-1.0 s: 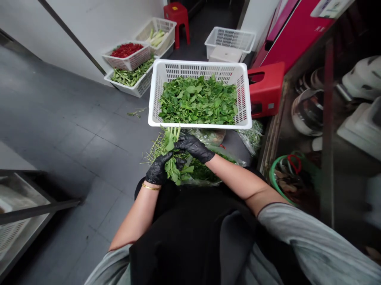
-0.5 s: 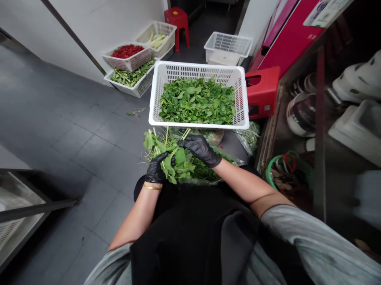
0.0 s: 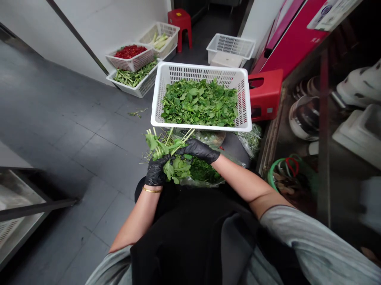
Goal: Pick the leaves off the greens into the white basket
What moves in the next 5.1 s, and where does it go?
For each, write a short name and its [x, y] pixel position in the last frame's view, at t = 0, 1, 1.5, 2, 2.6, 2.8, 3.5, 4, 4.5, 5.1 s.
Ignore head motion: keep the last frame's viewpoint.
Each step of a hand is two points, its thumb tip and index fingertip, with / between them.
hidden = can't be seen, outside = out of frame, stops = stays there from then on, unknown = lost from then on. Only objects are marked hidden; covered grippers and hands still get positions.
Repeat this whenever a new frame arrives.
bunch of leafy green stems: [168, 154] [164, 155] [167, 161] [162, 153] [157, 148] [156, 149] [146, 150] [155, 150] [150, 153] [147, 156]
left hand: [172, 156]/[168, 151] [160, 148]/[163, 147] [171, 158]/[172, 158] [169, 157]/[163, 153] [164, 151]/[161, 148] [162, 152]/[159, 149] [153, 149]/[152, 147] [158, 151]/[154, 148] [159, 158]/[156, 160] [154, 159]/[150, 161]
right hand: [178, 152]/[179, 151] [187, 139]/[184, 146] [174, 168]/[171, 165] [174, 165]/[176, 168] [160, 159]/[165, 159] [164, 153]/[168, 156] [188, 120]/[190, 113] [162, 135]/[163, 140] [165, 135]/[166, 138] [152, 156]/[158, 154]

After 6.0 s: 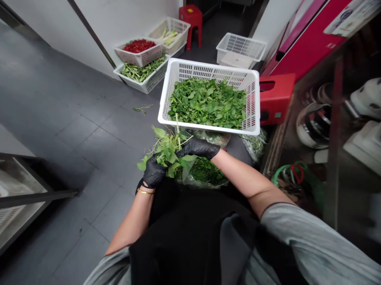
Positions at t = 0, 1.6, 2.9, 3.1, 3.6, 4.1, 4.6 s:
bunch of leafy green stems: [167, 150] [162, 152] [158, 155] [163, 151] [172, 151] [173, 157] [182, 167]
left hand: [172, 159]/[166, 155] [163, 151]/[163, 149] [153, 148]/[160, 145] [166, 148]/[169, 146] [179, 150]/[180, 151] [180, 155]/[178, 159] [179, 159]/[180, 169]
right hand: [174, 156]/[178, 154] [166, 141]/[170, 148] [168, 149]/[169, 145] [163, 157]/[167, 158] [193, 116]/[199, 113] [198, 118]/[197, 125] [186, 142]/[177, 134]

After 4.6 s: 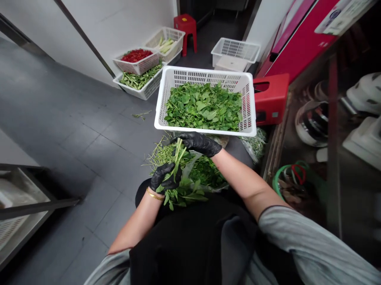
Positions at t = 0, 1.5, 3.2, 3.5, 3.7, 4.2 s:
bunch of leafy green stems: [177, 173] [167, 169] [168, 167] [167, 168] [165, 164] [156, 163]
left hand: [174, 165]/[176, 175] [172, 160]/[176, 167] [174, 160]/[172, 158] [172, 163]/[173, 161] [172, 161]/[171, 161] [158, 151]/[164, 151]

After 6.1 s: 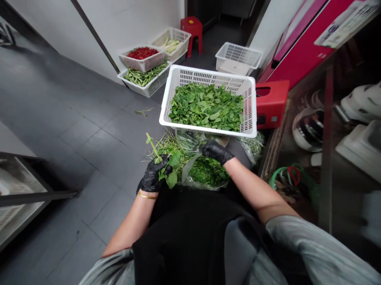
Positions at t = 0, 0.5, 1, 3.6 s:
bunch of leafy green stems: [165, 161] [173, 164] [174, 161] [180, 163]
right hand: [198, 141]/[199, 142] [183, 153]/[184, 153] [185, 147]/[184, 151] unknown

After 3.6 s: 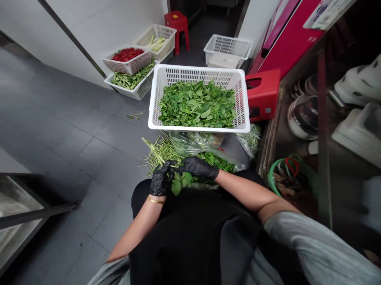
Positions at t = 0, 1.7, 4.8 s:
bunch of leafy green stems: [173, 171] [181, 168] hidden
left hand: [175, 169]/[172, 164] [159, 169]/[160, 167] [191, 168]/[183, 156]

